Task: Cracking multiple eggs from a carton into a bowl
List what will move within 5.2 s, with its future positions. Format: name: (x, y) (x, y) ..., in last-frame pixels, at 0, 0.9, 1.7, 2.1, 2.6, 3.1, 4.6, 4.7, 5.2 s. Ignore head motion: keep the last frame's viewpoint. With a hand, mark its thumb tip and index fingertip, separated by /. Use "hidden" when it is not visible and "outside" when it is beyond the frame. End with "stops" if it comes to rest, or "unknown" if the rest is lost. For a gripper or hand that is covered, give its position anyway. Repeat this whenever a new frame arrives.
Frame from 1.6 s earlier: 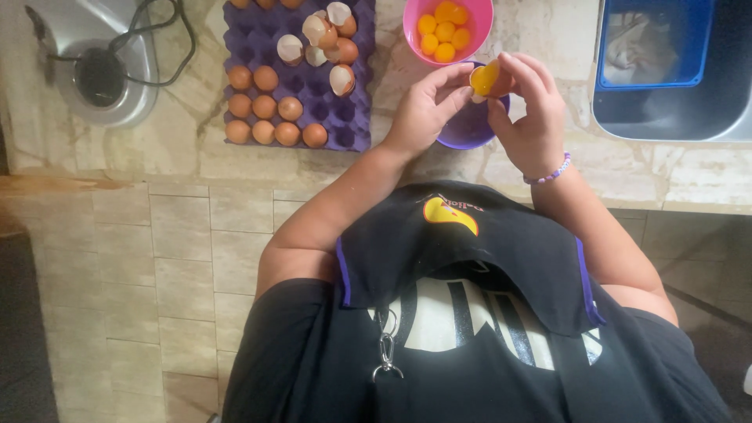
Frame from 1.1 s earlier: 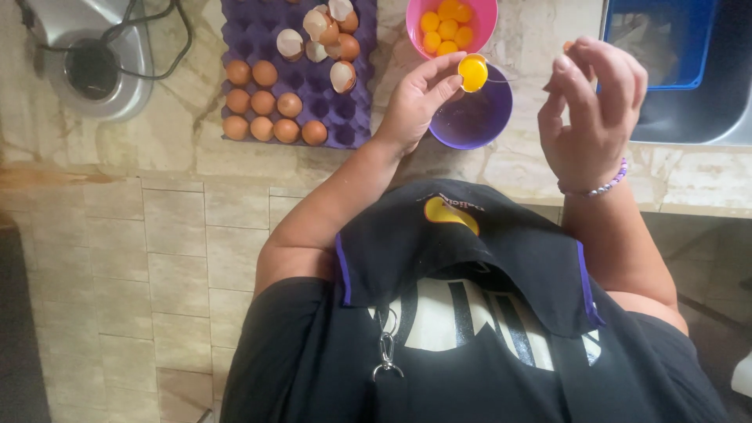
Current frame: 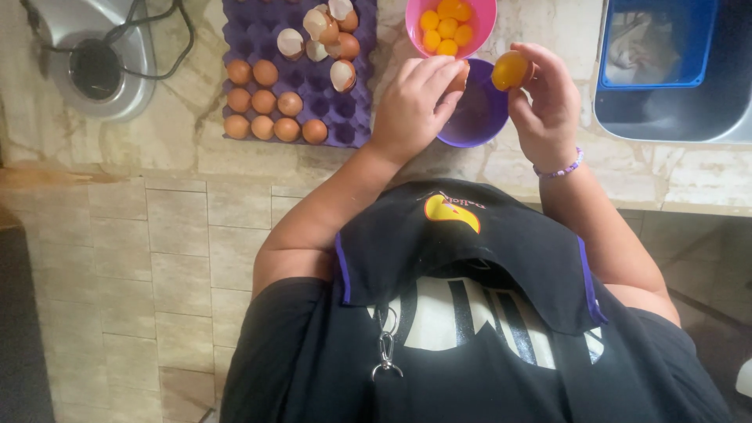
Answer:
brown eggshell half: (461, 76) (431, 16) (316, 73) stops
brown eggshell half: (511, 71) (453, 18) (315, 32) hidden hidden hidden hidden hidden hidden
brown egg: (314, 130) (314, 130) (284, 120) (372, 136) (554, 88) (511, 73) (474, 87) (475, 86) (499, 83)
left hand: (454, 91)/(462, 63) (426, 29)/(422, 3) (317, 126)/(319, 110) (375, 149)/(380, 125) (445, 127)/(448, 92) (488, 89)/(504, 49) (458, 86)/(464, 65) (455, 88)/(463, 65) (445, 79)/(455, 57)
right hand: (516, 90)/(520, 51) (462, 26)/(448, 4) (343, 68)/(317, 49) (386, 130)/(369, 106) (545, 101)/(563, 71) (527, 75)/(517, 48) (478, 89)/(475, 78) (479, 89)/(480, 75) (493, 97)/(498, 66)

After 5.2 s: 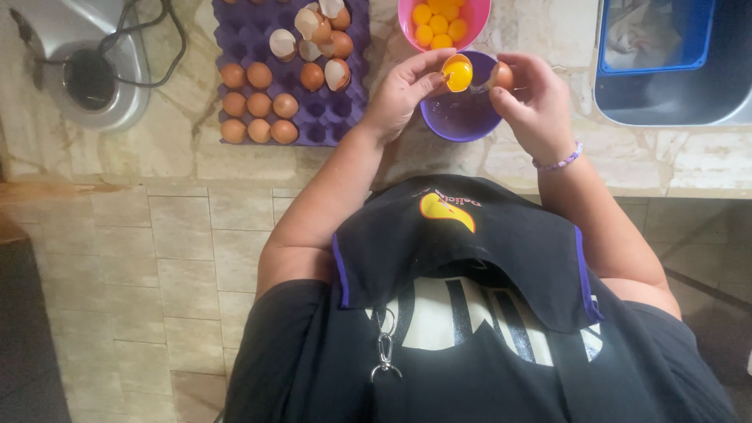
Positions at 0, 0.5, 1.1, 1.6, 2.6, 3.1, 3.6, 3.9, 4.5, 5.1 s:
brown egg: (501, 78) (486, 77) (497, 73) (496, 80) (487, 80) (500, 60) outside (384, 43) (321, 85) (325, 85)
brown eggshell half: (456, 73) (463, 66) (459, 76) (465, 80) (459, 72) (442, 83) (427, 94) (335, 99) (335, 106) (335, 106)
brown egg: (284, 106) (284, 106) (284, 106) (284, 106) (284, 106) (284, 106) (284, 106) (284, 106) (289, 102) (379, 94)
left hand: (445, 76)/(455, 52) (463, 82)/(467, 50) (457, 86)/(459, 57) (452, 84)/(461, 60) (465, 87)/(463, 55) (438, 84)/(443, 63) (414, 104)/(416, 79) (331, 106)/(325, 87) (289, 105)/(288, 95) (390, 108)/(368, 66)
right hand: (495, 92)/(499, 60) (480, 99)/(496, 65) (492, 94)/(509, 58) (502, 88)/(494, 59) (482, 103)/(494, 63) (499, 80)/(514, 37) (466, 6)/(464, 3) (403, 60)/(382, 27) (352, 95)/(324, 68) (393, 109)/(381, 77)

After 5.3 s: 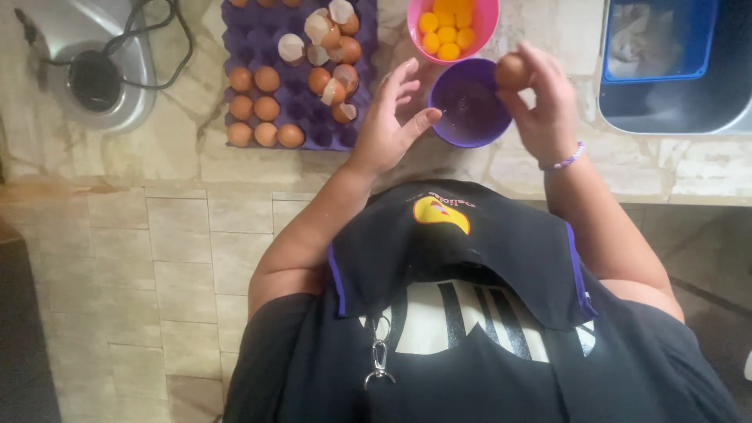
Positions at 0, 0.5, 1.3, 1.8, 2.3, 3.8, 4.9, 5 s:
brown egg: (512, 72) (556, 60) (488, 81) (488, 85) (488, 85) (493, 76) (509, 78) (500, 81)
left hand: (437, 113)/(413, 62) (456, 107)/(452, 73) (482, 93)/(486, 64) (480, 93)/(482, 67) (480, 86)/(481, 56) (465, 94)/(470, 60) (466, 92)/(469, 53) (468, 91)/(473, 53)
right hand: (504, 89)/(522, 46) (544, 73)/(567, 38) (487, 96)/(490, 64) (493, 96)/(487, 71) (485, 100)/(489, 69) (489, 94)/(503, 58) (511, 93)/(515, 64) (494, 99)/(507, 65)

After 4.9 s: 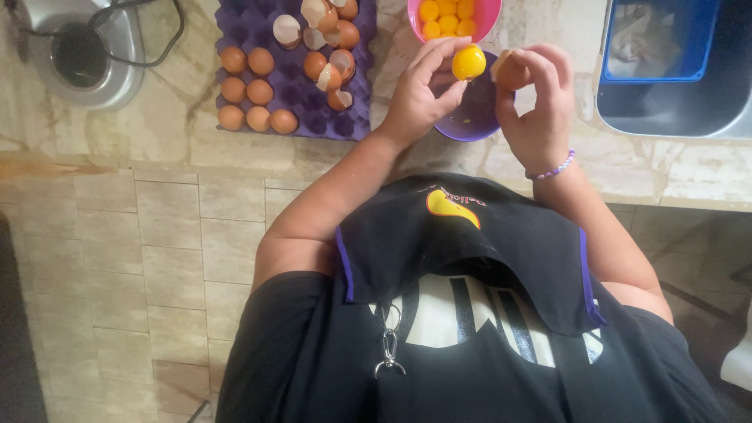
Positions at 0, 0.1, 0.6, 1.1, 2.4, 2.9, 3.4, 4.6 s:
brown egg: (510, 71) (501, 74) (499, 70) (504, 66) (536, 55) (499, 34) outside hidden
brown eggshell half: (468, 63) (470, 64) (461, 72) (453, 78) (473, 66) (474, 26) outside hidden
left hand: (465, 83)/(470, 43) (467, 83)/(473, 44) (453, 91)/(483, 50) (447, 93)/(465, 52) (468, 84)/(475, 44) (465, 43)/(477, 5) outside (284, 131)/(294, 109)
right hand: (510, 87)/(517, 56) (493, 93)/(508, 57) (496, 89)/(513, 53) (504, 84)/(517, 47) (551, 53)/(525, 56) (491, 58)/(506, 18) (494, 14)/(492, 7) (490, 105)/(480, 101)

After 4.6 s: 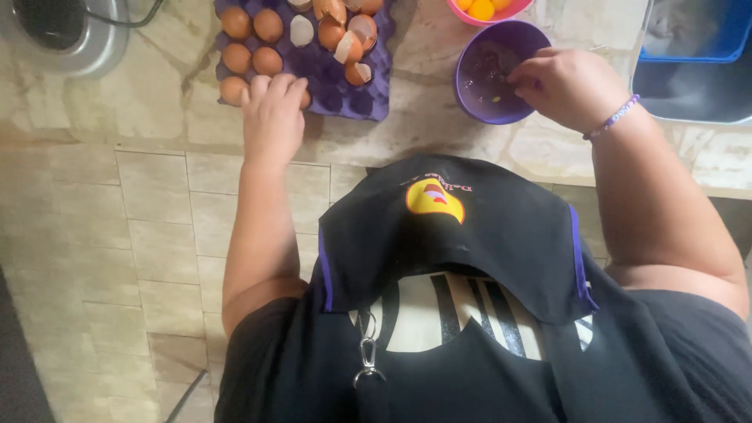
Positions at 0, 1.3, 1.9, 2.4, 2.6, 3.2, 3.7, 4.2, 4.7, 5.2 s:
right hand: (523, 86)/(512, 80) (532, 120)/(510, 98) (526, 129)/(509, 99) (527, 121)/(511, 100) (534, 122)/(511, 98) (527, 130)/(510, 99) (527, 131)/(510, 103) stops

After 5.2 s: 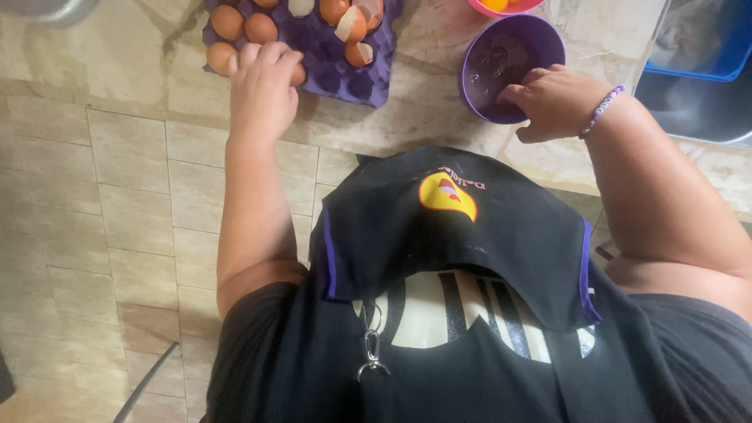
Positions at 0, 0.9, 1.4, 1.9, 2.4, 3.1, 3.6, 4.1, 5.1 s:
left hand: (285, 87)/(301, 56) (472, 117)/(452, 106) (473, 115)/(455, 105) (476, 114)/(458, 104) (477, 115)/(459, 104) (476, 116)/(459, 106) (475, 116)/(458, 106) (474, 114)/(460, 102) (481, 110)/(467, 97)
right hand: (520, 135)/(507, 103) (514, 141)/(493, 107) (516, 140)/(493, 107) (524, 131)/(496, 109) (521, 131)/(492, 113) (517, 127)/(486, 113) (517, 127)/(480, 114) (507, 124)/(487, 119) (536, 79)/(533, 77)

